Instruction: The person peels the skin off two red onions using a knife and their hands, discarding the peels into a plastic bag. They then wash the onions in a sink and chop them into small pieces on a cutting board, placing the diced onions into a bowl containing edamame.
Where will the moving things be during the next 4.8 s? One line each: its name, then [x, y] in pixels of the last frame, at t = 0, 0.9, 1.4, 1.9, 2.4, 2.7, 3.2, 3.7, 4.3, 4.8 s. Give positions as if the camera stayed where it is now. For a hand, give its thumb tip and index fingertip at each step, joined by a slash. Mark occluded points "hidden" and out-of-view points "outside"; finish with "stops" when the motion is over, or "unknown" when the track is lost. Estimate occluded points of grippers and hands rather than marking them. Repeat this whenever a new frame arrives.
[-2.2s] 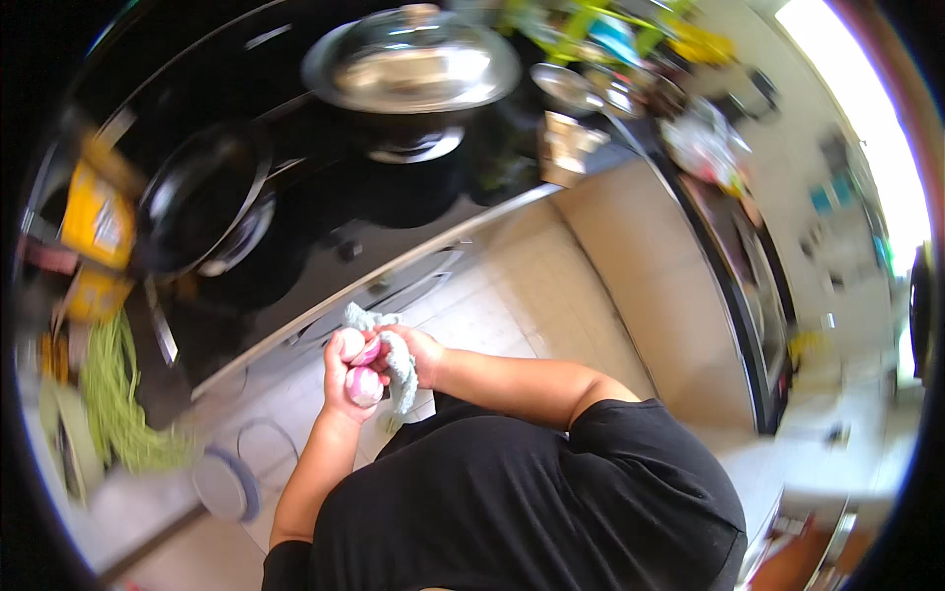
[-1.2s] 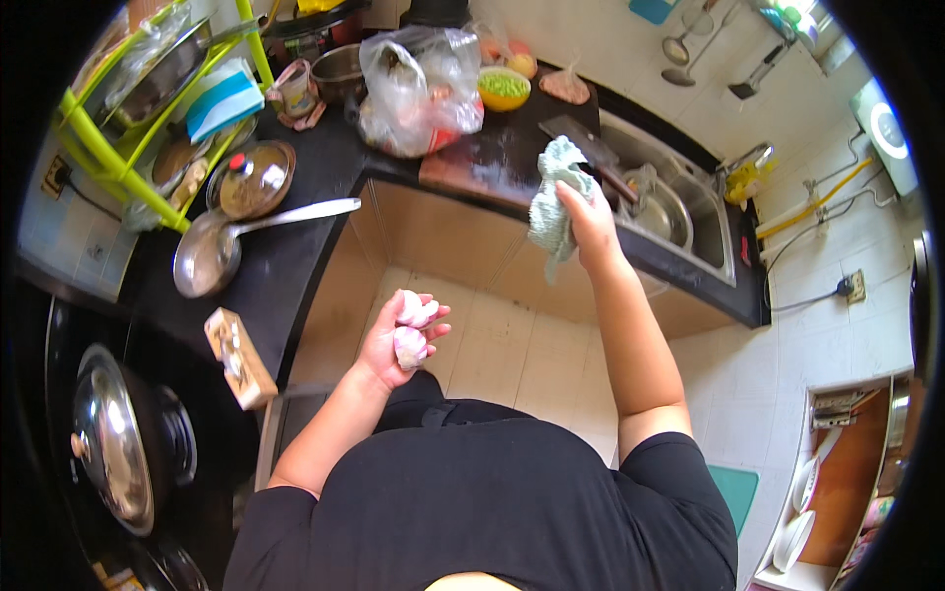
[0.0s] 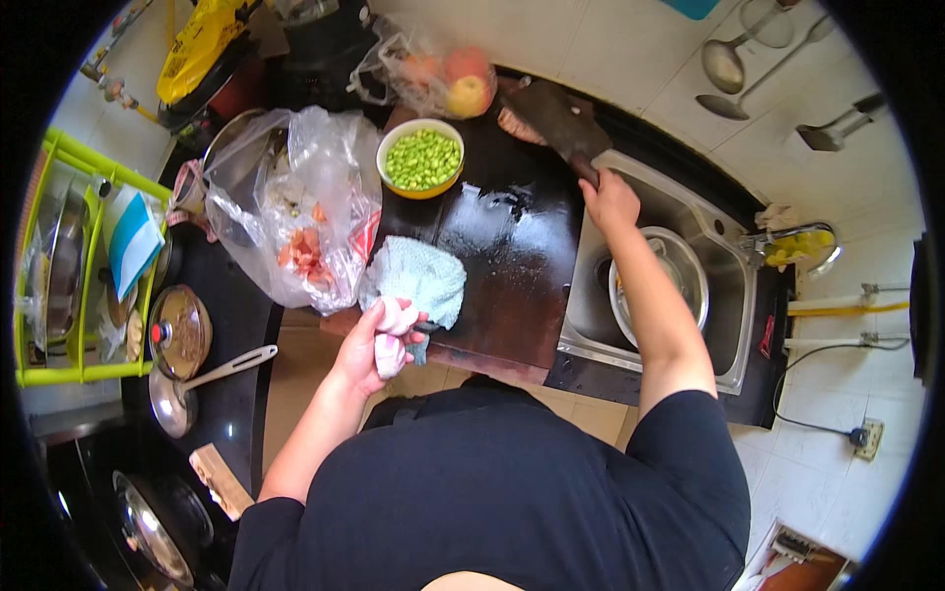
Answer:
light blue cloth: [418, 281] [486, 182] [422, 301] [542, 192] [446, 274] [540, 320] [379, 284] [222, 305] stops
red onion half: hidden hidden hidden hidden hidden hidden hidden hidden [447, 333] [499, 285]
red onion half: [388, 355] [336, 389] [334, 377] [345, 374] [364, 370] [358, 355] [286, 399] [244, 418] [391, 354] [391, 311]
small pale peeled onion: [394, 315] [340, 352] [342, 341] [357, 339] [379, 334] [374, 319] [278, 364] [227, 391] [400, 313] [420, 261]
left hand: [373, 300]/[408, 303] [325, 344]/[358, 339] [326, 332]/[361, 331] [341, 325]/[376, 329] [361, 319]/[395, 324] [359, 306]/[396, 307] [270, 356]/[297, 342] [215, 389]/[237, 364] [404, 302]/[429, 291] [427, 278]/[421, 241]
right hand: [584, 182]/[598, 174] [503, 183]/[500, 160] [449, 335]/[425, 308] [559, 197]/[565, 174] [443, 302]/[428, 274] [554, 337]/[539, 314] [363, 266]/[359, 224] [225, 337]/[219, 315] [438, 341]/[440, 321] [558, 224]/[560, 206]

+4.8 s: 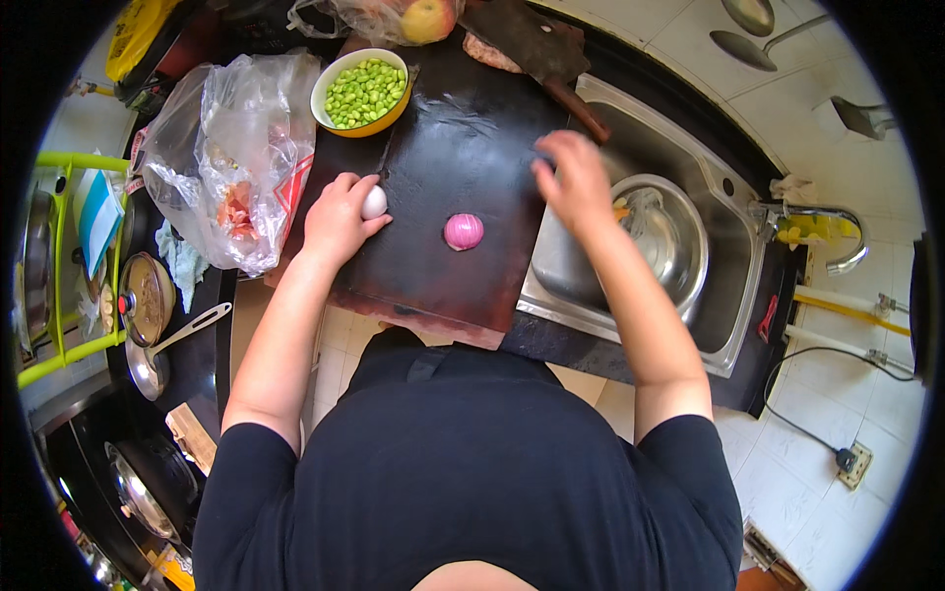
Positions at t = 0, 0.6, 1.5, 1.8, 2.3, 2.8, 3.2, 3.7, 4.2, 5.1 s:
cleaver with wooden handle: [539, 50] [596, 99] [728, 303] [728, 300] [716, 281] [728, 306] [709, 271] [731, 294] [722, 323] [486, 250]
red onion half: [464, 232] [466, 236] hidden hidden [475, 238] [475, 238] [475, 238] [475, 238] [475, 238] [470, 254]
red onion half: [329, 263] [340, 213] stops
left hand: [382, 221]/[376, 180] [459, 257]/[463, 226] [732, 268]/[738, 256] [750, 234]/[751, 219] [713, 226]/[715, 211] [747, 261]/[742, 251] [756, 247]/[756, 236] [766, 225]/[761, 214] [659, 272]/[659, 263] [461, 269]/[474, 256]
right hand: [538, 168]/[542, 146] [592, 196]/[613, 160] [706, 353]/[724, 337] [710, 350]/[726, 334] [708, 318]/[703, 319] [720, 332]/[709, 338] [718, 286]/[700, 294] [729, 315]/[710, 315] [715, 377]/[728, 355] [559, 315]/[560, 307]

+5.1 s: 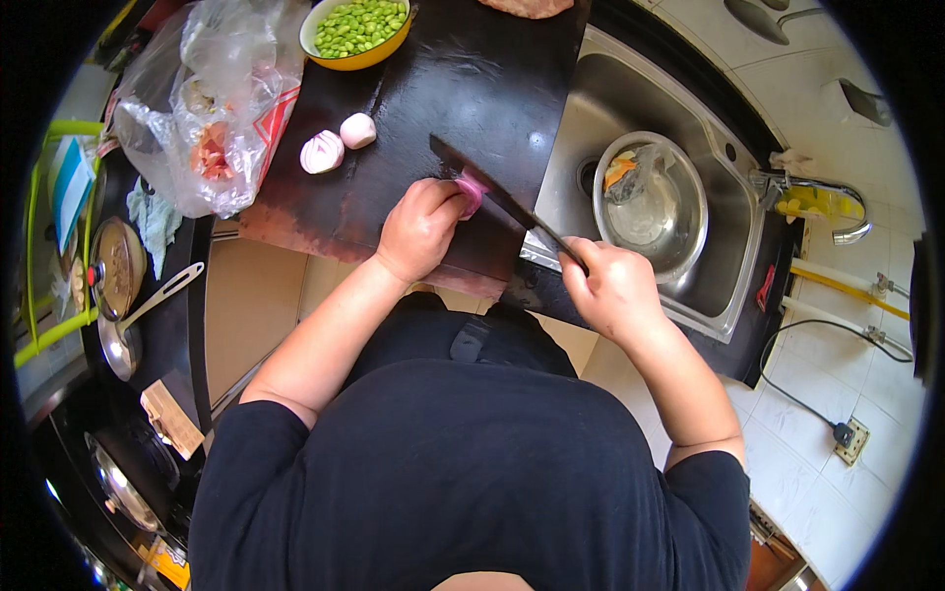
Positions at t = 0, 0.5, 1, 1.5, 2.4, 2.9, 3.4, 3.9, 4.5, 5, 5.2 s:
cleaver with wooden handle: [489, 183] [469, 182] [473, 178] [460, 180] [451, 191] [457, 201] [565, 170] [491, 183] [479, 178] [471, 182] [462, 180]
left hand: [455, 213]/[469, 197] [453, 216]/[468, 199] [455, 213]/[464, 202] [452, 218]/[461, 207] [449, 221]/[452, 211] [445, 224]/[450, 215] [443, 208]/[476, 179] [451, 211]/[448, 190] [452, 210]/[445, 191] stops
right hand: [567, 260]/[567, 252] [545, 253]/[549, 245] [548, 256]/[553, 244] [534, 252]/[540, 247] [525, 266]/[536, 263] [528, 276]/[541, 275] [597, 255]/[605, 286] [534, 258]/[548, 262] [520, 258]/[533, 260] [515, 264]/[527, 264] [500, 252]/[518, 256]

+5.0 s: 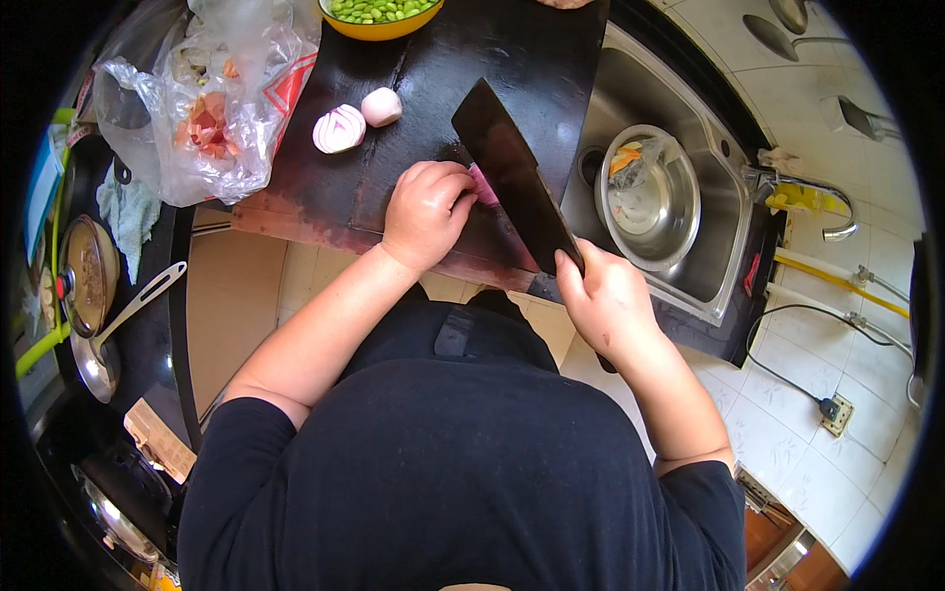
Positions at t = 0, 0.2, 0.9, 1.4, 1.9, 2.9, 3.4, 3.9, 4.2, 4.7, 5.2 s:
cleaver with wooden handle: [511, 170] [497, 167] [493, 170] [551, 163] [514, 261] [542, 198] [525, 119] [540, 32] [593, 98] [620, 136] [623, 166]
red onion half: [481, 185] [480, 187] [473, 188] [491, 180] [493, 181] [497, 182] [431, 75] outside outside stops
left hand: [470, 195]/[469, 184] [469, 196]/[469, 184] [464, 190]/[464, 185] [454, 165]/[453, 156] [514, 231]/[532, 168] [500, 171]/[499, 138] [501, 96]/[497, 56] outside [447, 47]/[448, 43] [414, 25]/[418, 16] [395, 126]/[399, 82]
right hand: [559, 257]/[565, 257] [539, 245]/[551, 248] [536, 249]/[549, 258] [574, 260]/[578, 261] [586, 294]/[585, 272] [553, 251]/[543, 263] [528, 185]/[514, 204] [558, 84]/[545, 100] [608, 156]/[593, 168] [629, 197]/[612, 200] [628, 220]/[614, 221]

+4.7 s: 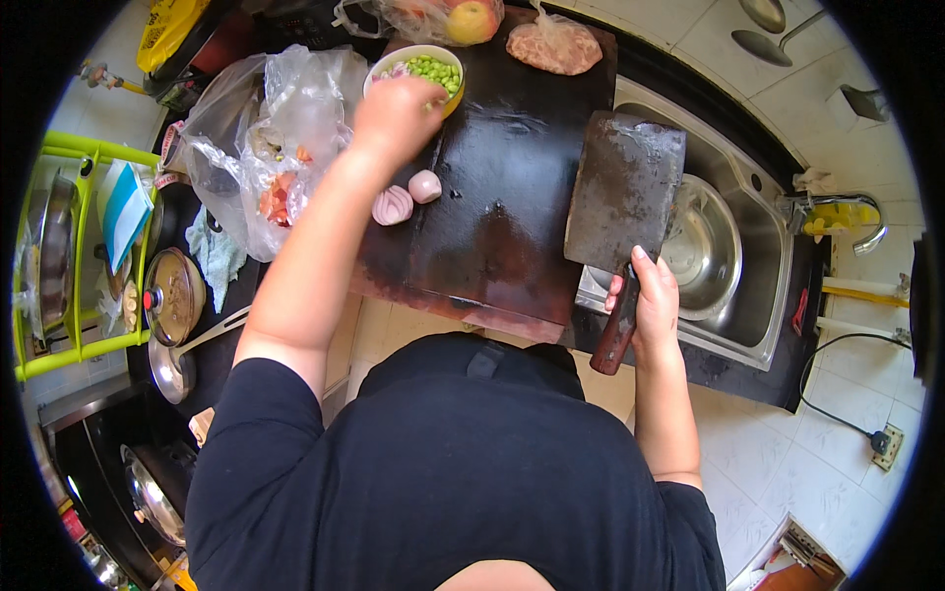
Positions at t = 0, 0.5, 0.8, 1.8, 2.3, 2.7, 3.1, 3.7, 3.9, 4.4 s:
cleaver with wooden handle: [625, 192] [634, 220] [634, 232] [515, 263] [510, 255] [506, 270] [505, 266] [503, 264] [500, 277] [494, 255]
red onion half: [391, 205] [398, 211] [402, 214] [496, 270] stops
left hand: [440, 116]/[442, 108] [438, 202]/[438, 164] [412, 225]/[398, 185] [491, 287]/[498, 272] [495, 288]/[499, 272] [494, 288]/[501, 272] [492, 289]/[498, 274] [485, 293]/[495, 280] [485, 295]/[496, 281] [494, 295]/[499, 280]
right hand: [638, 248]/[625, 253] [643, 270]/[632, 273] [644, 281]/[635, 292] [591, 323]/[602, 319] [582, 309]/[594, 303] [587, 328]/[599, 317] [586, 328]/[592, 316] [579, 328]/[589, 316] [581, 338]/[592, 326] [566, 313]/[579, 310]

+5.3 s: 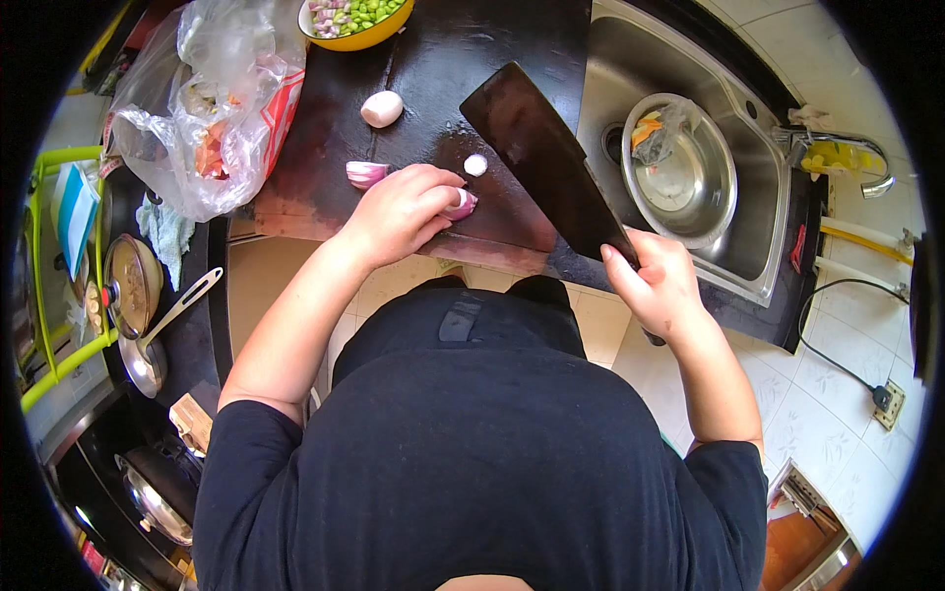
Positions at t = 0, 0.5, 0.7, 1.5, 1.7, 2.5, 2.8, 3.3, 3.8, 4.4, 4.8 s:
cleaver with wooden handle: [543, 160] [550, 148] [549, 148] [500, 169] [489, 165] [475, 168] [462, 177] [458, 179] [463, 161] [445, 178] [533, 126]
red onion half: [459, 202] [466, 194] [467, 194] [469, 193] [471, 192] [469, 195] [469, 199] [464, 204] [462, 195] [478, 184] [475, 180]
left hand: [447, 223]/[455, 199] [475, 193]/[462, 168] [473, 158]/[463, 155] [460, 212]/[461, 196] [461, 210]/[464, 197] [461, 211]/[464, 198] [461, 213]/[463, 200] [453, 216]/[462, 205] [448, 212]/[452, 205] [451, 218]/[454, 209] [455, 183]/[451, 168]
right hand: [608, 253]/[618, 253] [607, 238]/[629, 246] [605, 239]/[628, 247] [567, 253]/[580, 255] [551, 242]/[566, 243] [541, 246]/[554, 243] [539, 260]/[550, 250] [534, 262]/[542, 251] [531, 252]/[539, 244] [512, 253]/[531, 253] [588, 227]/[597, 232]

